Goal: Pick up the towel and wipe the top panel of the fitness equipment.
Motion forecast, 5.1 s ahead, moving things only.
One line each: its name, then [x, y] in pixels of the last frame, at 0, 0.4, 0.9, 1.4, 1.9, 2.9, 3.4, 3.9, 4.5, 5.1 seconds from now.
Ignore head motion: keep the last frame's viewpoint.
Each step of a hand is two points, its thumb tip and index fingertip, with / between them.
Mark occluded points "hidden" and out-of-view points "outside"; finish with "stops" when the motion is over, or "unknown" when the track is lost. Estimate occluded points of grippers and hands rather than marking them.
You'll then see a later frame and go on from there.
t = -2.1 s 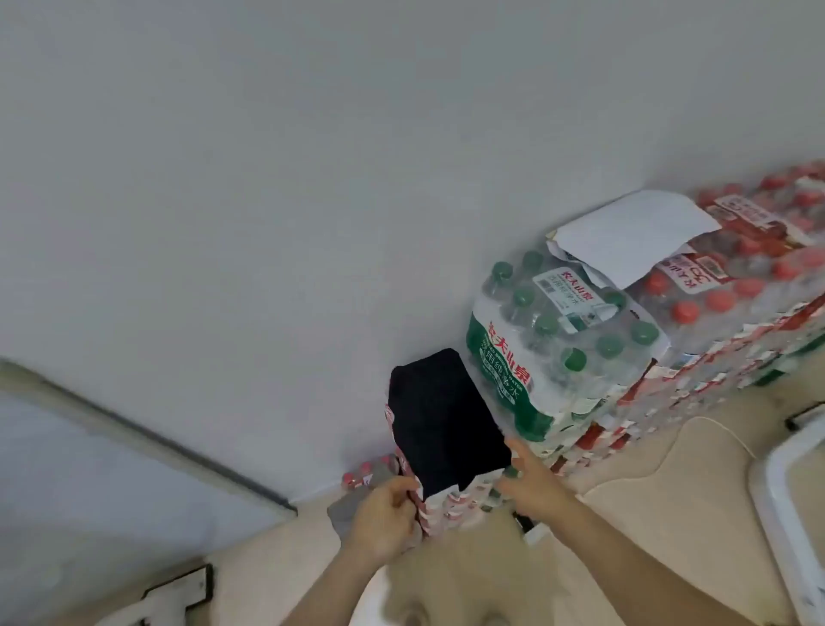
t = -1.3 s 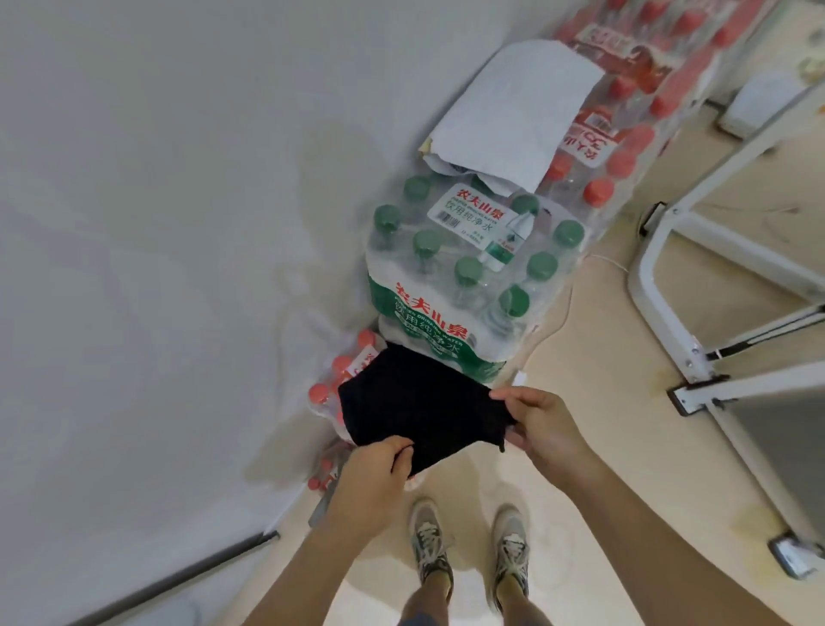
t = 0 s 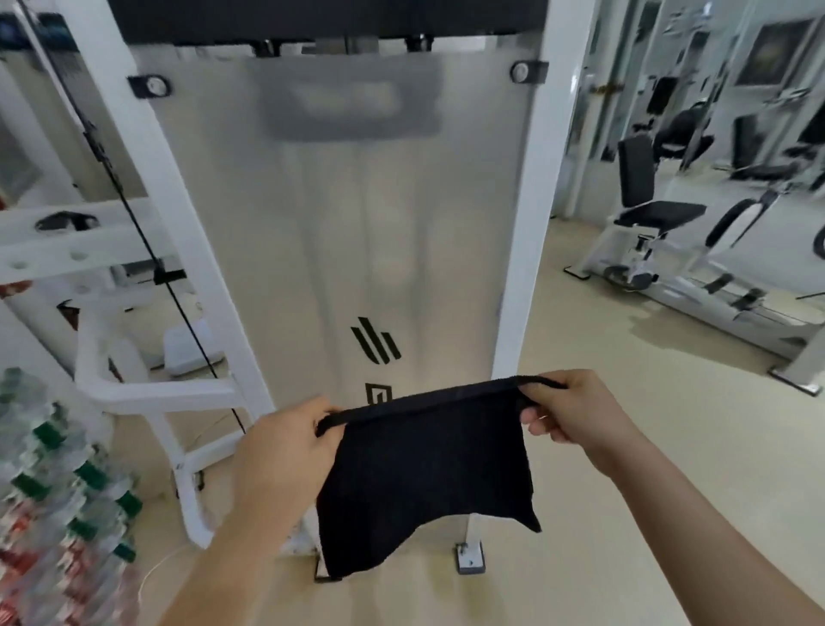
black towel: [425, 467] [460, 272] [507, 176] [553, 77] outside outside outside outside [171, 88] outside
left hand: [337, 413]/[348, 413] [389, 251]/[376, 244] [487, 170]/[478, 123] [512, 95]/[493, 17] outside outside outside outside outside/[131, 30] outside
right hand: [526, 389]/[513, 399] [556, 230]/[551, 215] [528, 117]/[594, 61] outside outside outside outside outside outside outside

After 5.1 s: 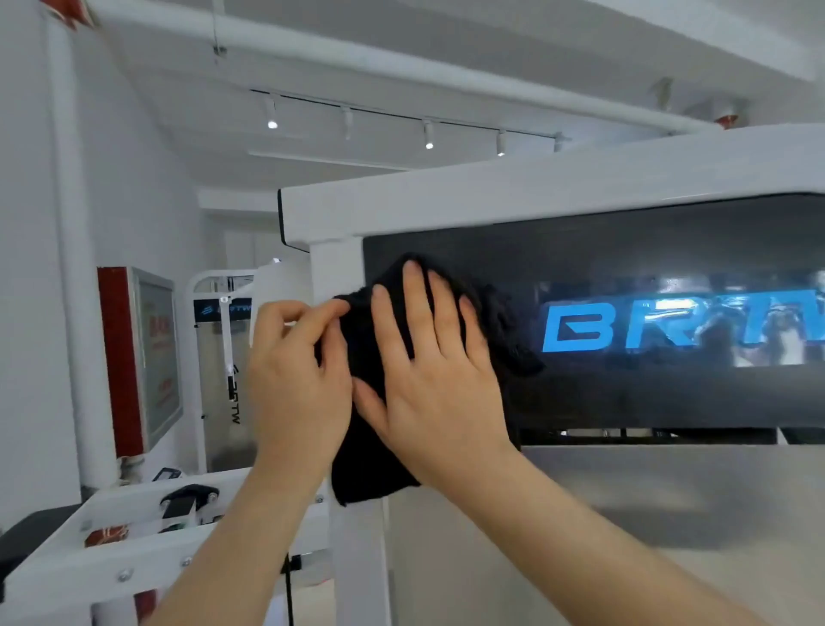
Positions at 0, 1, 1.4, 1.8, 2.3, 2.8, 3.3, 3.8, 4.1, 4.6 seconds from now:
black towel: [419, 368] [575, 328] [573, 349] outside outside [683, 405] [394, 287] [411, 326] [408, 430] [385, 372]
left hand: [325, 322]/[338, 298] [486, 378]/[456, 301] [487, 403]/[469, 331] [781, 419]/[764, 323] [762, 346]/[750, 271] [566, 353]/[552, 288] [347, 320]/[314, 271] [321, 286]/[324, 262] [330, 434]/[343, 413] [313, 326]/[323, 359]
right hand: [356, 365]/[388, 290] [515, 319]/[495, 262] [511, 334]/[499, 273] outside [793, 335]/[809, 255] [619, 390]/[608, 315] [355, 304]/[338, 259] [364, 324]/[352, 272] [368, 462]/[343, 420] [341, 374]/[318, 327]

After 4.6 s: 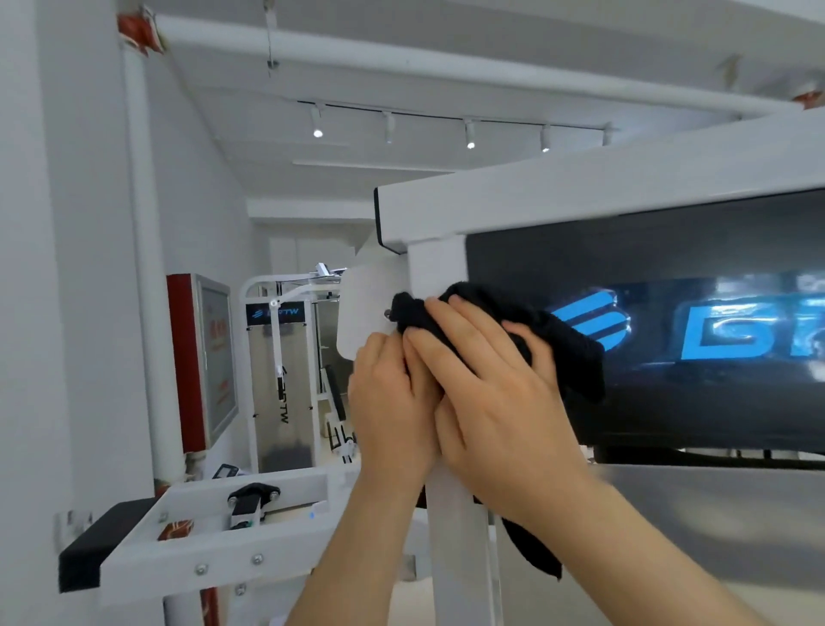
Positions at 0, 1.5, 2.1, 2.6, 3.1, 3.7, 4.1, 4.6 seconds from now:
black towel: [490, 381] [435, 359] [493, 436] [540, 491] [520, 495] [753, 583] [733, 569] outside
left hand: [410, 331]/[417, 366] [383, 308]/[353, 270] [436, 434]/[439, 389] [543, 493]/[534, 416] [483, 464]/[463, 408] [780, 582]/[708, 483] [688, 581]/[620, 482] outside
right hand: [448, 383]/[418, 332] [415, 421]/[406, 344] [459, 456]/[459, 386] [530, 538]/[545, 455] [536, 542]/[521, 457] outside/[760, 544] [756, 580]/[758, 520] outside

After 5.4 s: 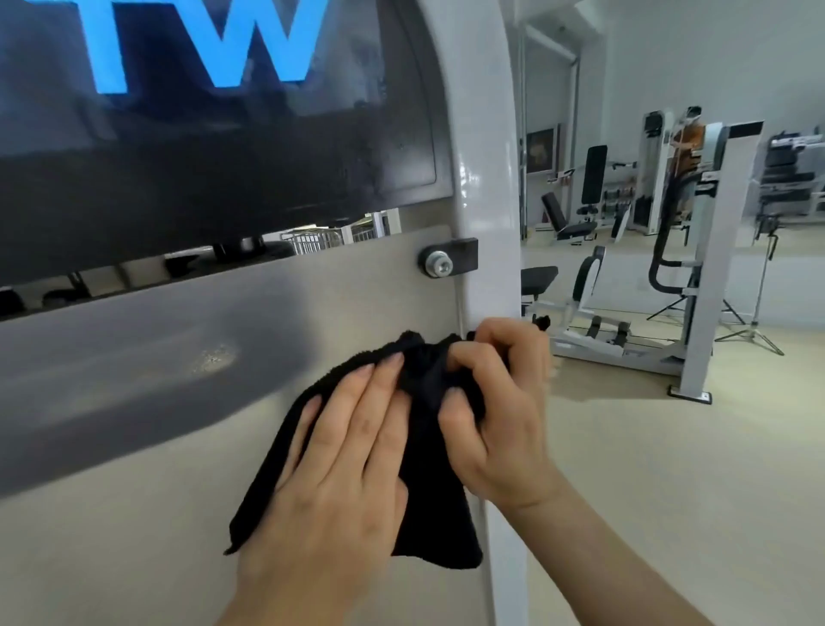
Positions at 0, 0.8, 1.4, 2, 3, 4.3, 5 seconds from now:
black towel: [400, 445] [450, 427] [464, 512] [362, 464] outside outside outside
left hand: [380, 447]/[388, 369] [435, 454]/[459, 390] [438, 528]/[470, 465] [315, 478]/[331, 420] outside outside outside
right hand: [457, 375]/[449, 352] [509, 348]/[506, 302] [517, 443]/[512, 409] [337, 474]/[374, 382] outside outside outside

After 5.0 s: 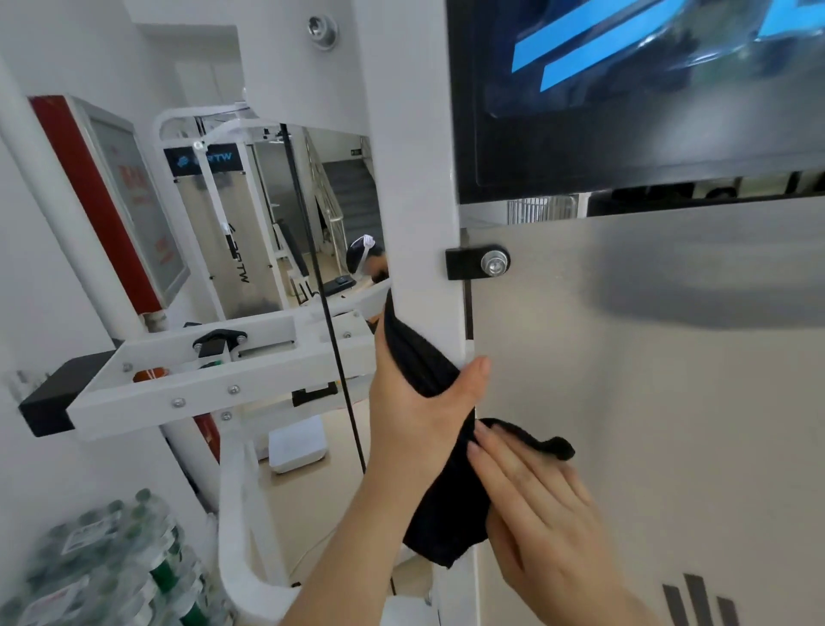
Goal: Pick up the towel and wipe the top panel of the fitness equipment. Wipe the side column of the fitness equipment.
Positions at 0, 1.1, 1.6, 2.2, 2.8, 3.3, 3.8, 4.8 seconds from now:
black towel: [454, 445] [622, 477] [707, 331] [694, 418] [603, 323] outside outside outside
left hand: [482, 356]/[427, 303] [591, 453]/[639, 424] [632, 275]/[624, 275] [592, 395]/[647, 349] [531, 334]/[510, 253] outside outside outside
right hand: [502, 482]/[472, 432] [680, 476]/[662, 389] outside [805, 361]/[741, 342] [694, 250]/[655, 201] outside outside outside

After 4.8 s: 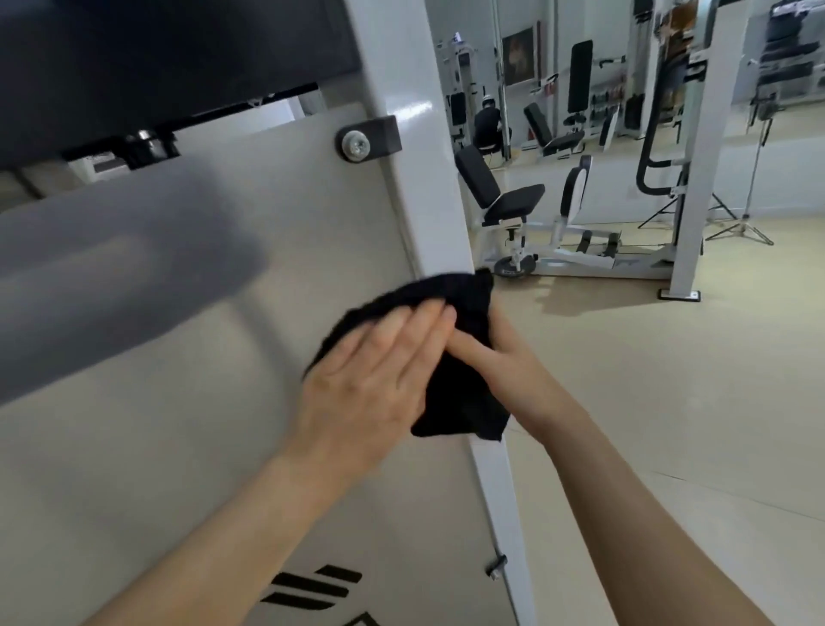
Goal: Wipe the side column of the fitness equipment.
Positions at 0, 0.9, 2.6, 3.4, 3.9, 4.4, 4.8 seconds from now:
black towel: [425, 355] [390, 291] [296, 511] outside outside outside outside
left hand: [421, 363]/[442, 298] [371, 339]/[361, 261] [279, 545]/[233, 544] outside outside outside outside
right hand: [432, 332]/[438, 295] [395, 253]/[430, 189] [373, 416]/[332, 389] outside/[5, 625] outside outside outside

